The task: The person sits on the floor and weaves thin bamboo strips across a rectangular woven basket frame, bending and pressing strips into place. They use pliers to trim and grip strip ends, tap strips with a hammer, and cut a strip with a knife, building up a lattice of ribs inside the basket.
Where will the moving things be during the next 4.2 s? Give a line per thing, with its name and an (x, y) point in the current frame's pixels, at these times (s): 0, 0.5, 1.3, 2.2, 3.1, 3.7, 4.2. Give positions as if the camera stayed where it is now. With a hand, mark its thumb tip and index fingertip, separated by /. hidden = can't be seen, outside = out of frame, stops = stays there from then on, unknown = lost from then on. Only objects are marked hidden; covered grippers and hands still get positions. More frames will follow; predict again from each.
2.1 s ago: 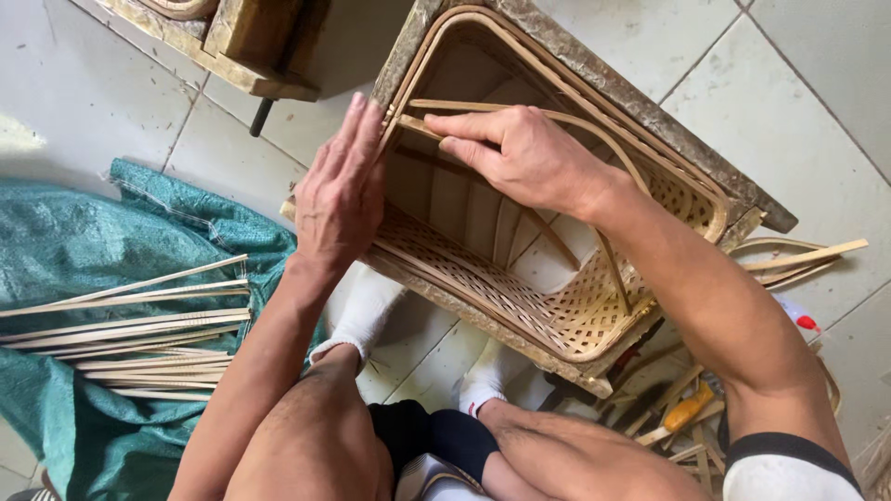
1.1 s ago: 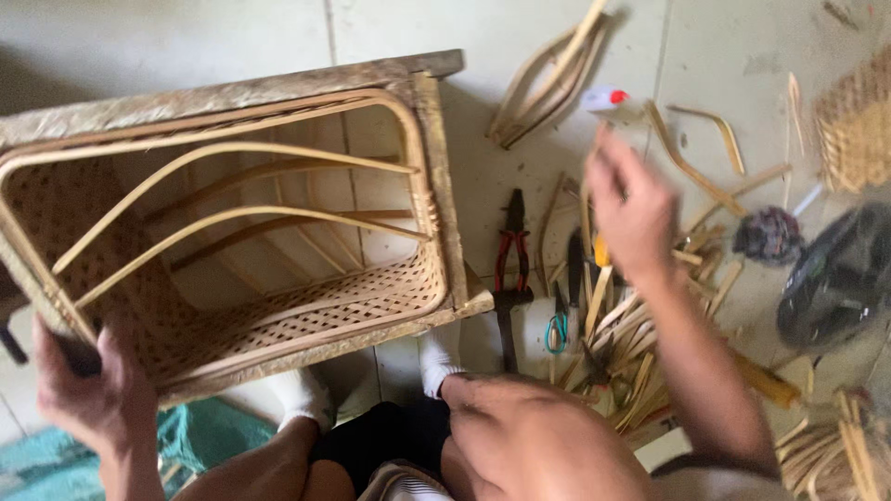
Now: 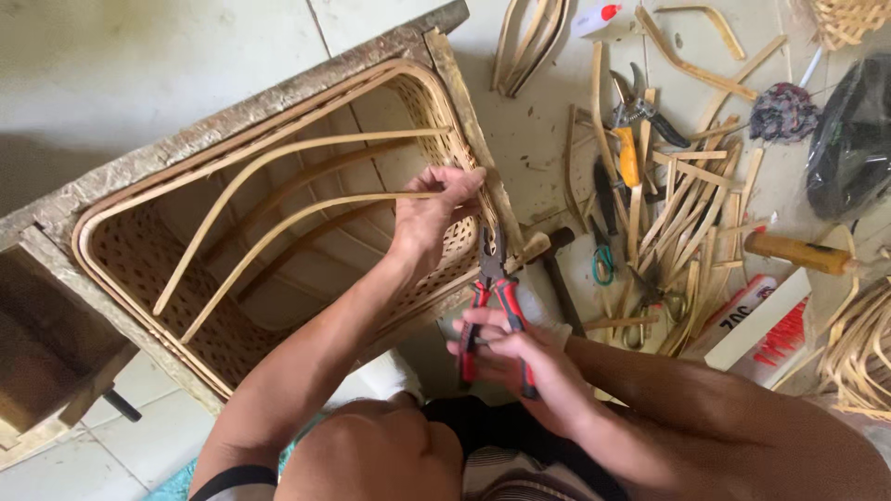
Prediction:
woven basket in a wooden frame: (285, 230) (285, 230) (285, 230) (295, 242) (309, 246) (317, 242) (304, 235)
red-handled pliers: (493, 299) (487, 283) (477, 262) (451, 211) (438, 141) (443, 130) (617, 260)
bent bamboo strip: (313, 207) (318, 206) hidden (275, 189) stops
left hand: (473, 177)/(462, 185) (478, 175)/(465, 182) (384, 174)/(386, 147) (389, 95)/(349, 58) (390, 81)/(358, 64) (383, 72)/(367, 63) (415, 87)/(363, 29)
right hand: (501, 338)/(469, 315) (492, 317)/(472, 304) (483, 308)/(452, 282) (454, 254)/(424, 230) (455, 185)/(429, 182) (473, 173)/(466, 185) (627, 302)/(581, 303)

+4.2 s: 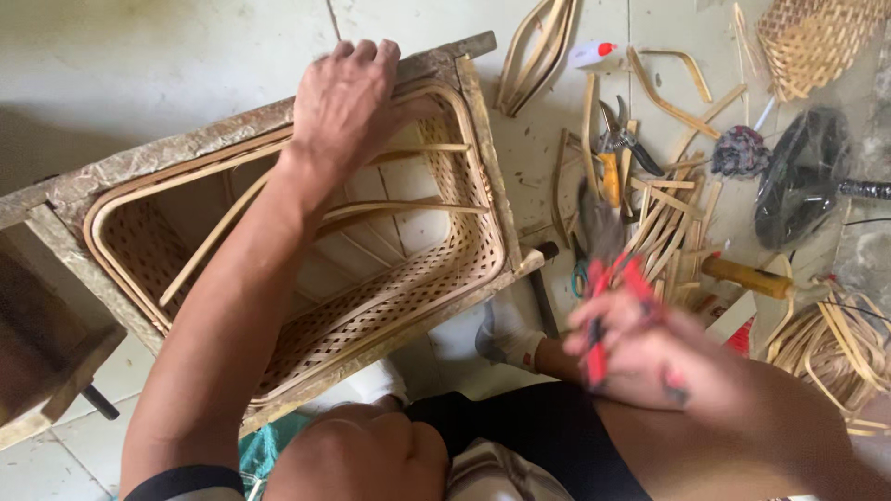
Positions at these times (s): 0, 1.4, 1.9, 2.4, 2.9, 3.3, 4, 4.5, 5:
woven basket in a wooden frame: (306, 237) (330, 200) (334, 191) (317, 197) (294, 217) (294, 217) (294, 217) (294, 217) (299, 231)
red-handled pliers: (613, 278) (579, 144) (475, 211) (443, 203) (393, 260) (304, 195) (559, 158) (510, 183) (546, 157)
left hand: (430, 104)/(386, 46) (281, 375)/(249, 346) (250, 369)/(216, 348) (235, 365)/(218, 340) (293, 369)/(294, 389) (183, 347)/(180, 346) (245, 346)/(148, 345) (256, 246)/(193, 219) (375, 98)/(341, 58)
right hand: (618, 316)/(573, 315) (568, 180)/(596, 137) (509, 238)/(508, 219) (487, 230)/(474, 221) (467, 261)/(437, 238) (399, 216)/(365, 194) (565, 189)/(569, 176) (514, 214)/(520, 199) (549, 198)/(538, 192)

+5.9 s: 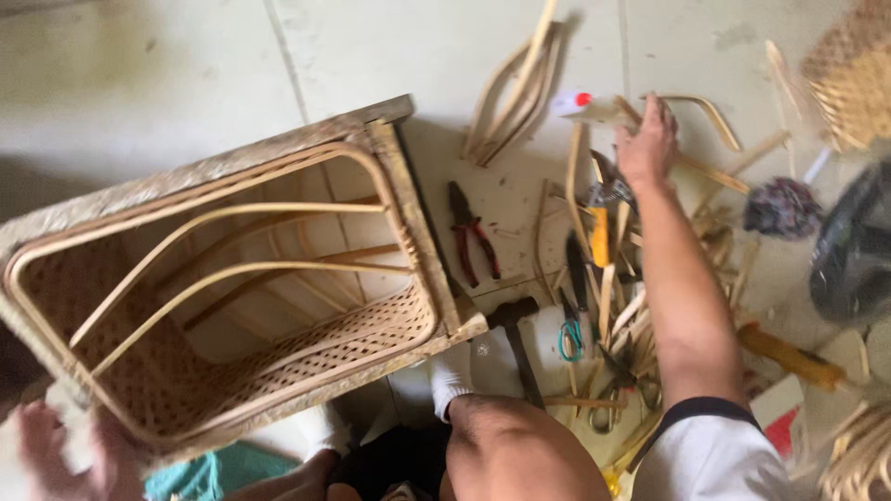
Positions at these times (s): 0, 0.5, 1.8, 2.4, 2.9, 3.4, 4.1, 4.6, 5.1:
woven basket in a wooden frame: (230, 285) (252, 272) (231, 231) (240, 227) (248, 233) (278, 243) (280, 256) (285, 260) (286, 263)
bent bamboo strip: (674, 156) (628, 153) (253, 270) (271, 264) (272, 264) (278, 283) stops
left hand: (103, 387)/(36, 376) (139, 375)/(101, 374) (135, 362)/(91, 353) (152, 363)/(123, 346) (169, 381)/(115, 370) (205, 413)/(164, 398) (302, 397)/(300, 344) (314, 372)/(321, 362) (324, 376)/(333, 326)
right hand: (615, 109)/(646, 89) outside (139, 347)/(111, 344) (156, 351)/(141, 343) (176, 338)/(144, 323) (368, 368)/(318, 335) (373, 371)/(353, 330) (373, 334)/(372, 333) (372, 353)/(367, 329)

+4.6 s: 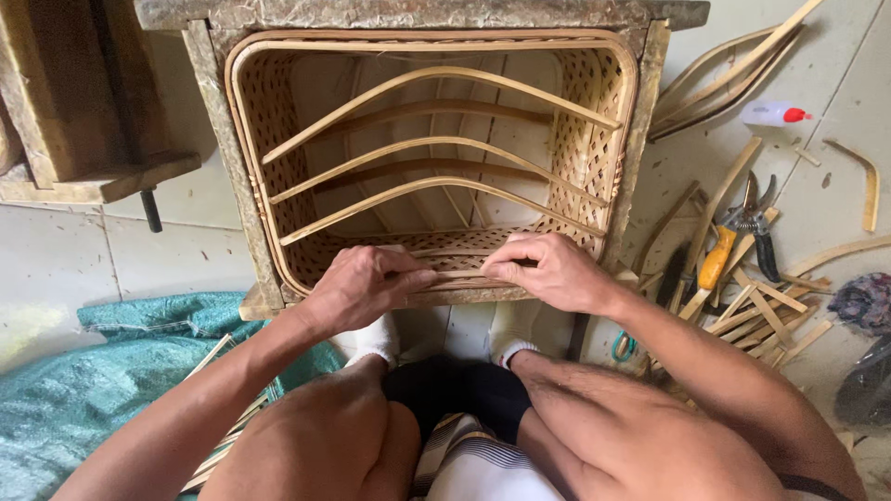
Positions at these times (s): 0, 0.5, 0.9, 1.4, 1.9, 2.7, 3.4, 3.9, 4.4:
woven basket in a wooden frame: (432, 160) (432, 163) (428, 158) (418, 160) (418, 158) (403, 159) (410, 162) stops
hammer: (578, 334) (578, 334) (578, 334) (578, 334) (578, 334) (578, 334) (685, 362) (644, 328) (659, 316)
left hand: (426, 284)/(426, 277) (424, 291)/(466, 247) (417, 290)/(456, 247) (420, 306)/(473, 273) (424, 308)/(458, 260) (428, 314)/(439, 269) stops
right hand: (493, 271)/(486, 269) (486, 289)/(485, 263) (477, 308)/(483, 255) (512, 307)/(498, 263) (536, 281)/(537, 284) (648, 280)/(654, 265) (576, 447)/(565, 401) (636, 350)/(642, 333) (617, 347)/(627, 331)

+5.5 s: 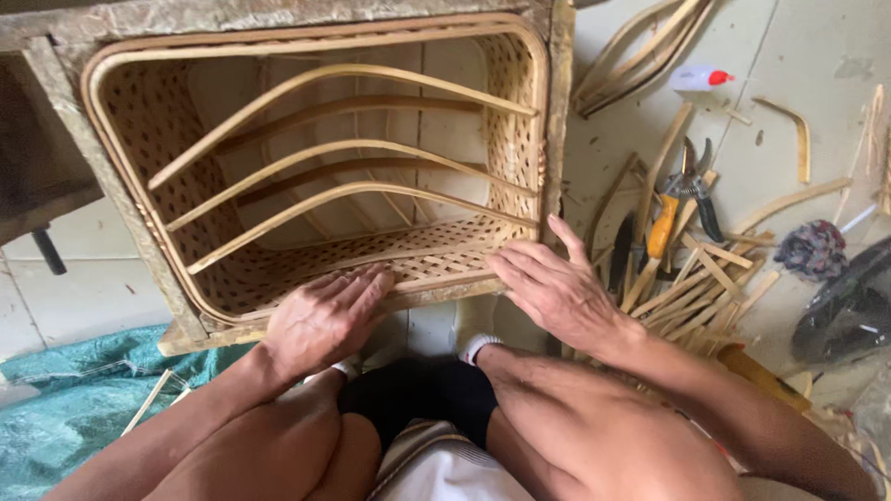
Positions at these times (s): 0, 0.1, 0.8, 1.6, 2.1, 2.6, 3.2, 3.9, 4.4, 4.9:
woven basket in a wooden frame: (327, 167) (323, 163) (311, 109) (310, 114) (329, 100) (354, 85) (367, 79) (314, 131) (339, 143) (336, 140)
hammer: hidden hidden (603, 294) (587, 239) (688, 246) (560, 268) (526, 307) (546, 309) stops
bent bamboo strip: (624, 28) (624, 28) (624, 28) (624, 28) (624, 28) (624, 28) (624, 28) (624, 28) (784, 36) (519, 142)
left hand: (377, 317)/(383, 271) (377, 318)/(381, 272) (384, 270)/(386, 225) (390, 263)/(389, 224) (397, 256)/(387, 220) (396, 244)/(385, 210) (389, 250)/(392, 209) (370, 300)/(376, 251) (372, 299)/(377, 256) (376, 299)/(381, 256)
right hand: (505, 294)/(494, 257) (536, 286)/(545, 253) (586, 313)/(587, 299) (580, 259)/(586, 228) (685, 250)/(671, 272) (565, 281)/(572, 272) (517, 384)/(516, 364) (590, 222)/(592, 201) (786, 15)/outside (536, 66)/(551, 16)

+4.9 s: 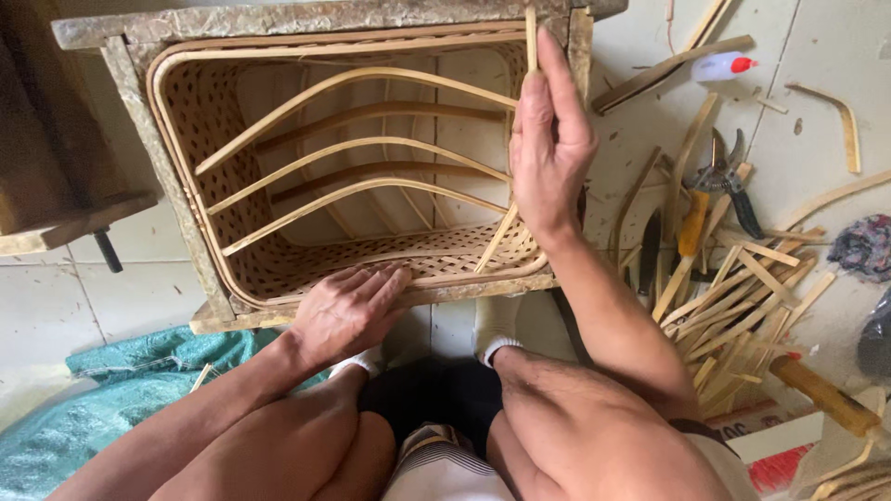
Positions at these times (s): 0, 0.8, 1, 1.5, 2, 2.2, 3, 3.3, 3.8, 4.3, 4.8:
woven basket in a wooden frame: (362, 164) (361, 165) (364, 161) (369, 169) (371, 168) (372, 168) (372, 163) (367, 168) (349, 174) (373, 161) (378, 155)
black-bladed knife: (650, 257) (650, 257) (650, 257) (650, 257) (650, 257) (650, 257) (650, 257) (650, 257) (654, 273) (709, 210) outside
left hand: (399, 311)/(402, 270) (401, 310)/(403, 270) (405, 309)/(405, 270) (452, 63)/outside (444, 56)/(499, 13) (444, 60)/(491, 26) (404, 67)/outside (325, 103)/(335, 51) (309, 91)/(303, 74) (368, 58)/(348, 31) (393, 60)/(359, 14)
right hand: (538, 89)/(549, 43) (539, 108)/(552, 61) (525, 100)/(530, 60) (496, 91)/(502, 43) (491, 100)/(496, 61) (491, 105)/(494, 64) (648, 186)/(663, 149) (636, 276)/(655, 259) (634, 275)/(657, 261) (699, 225)/(701, 204) (508, 27)/(515, 14)

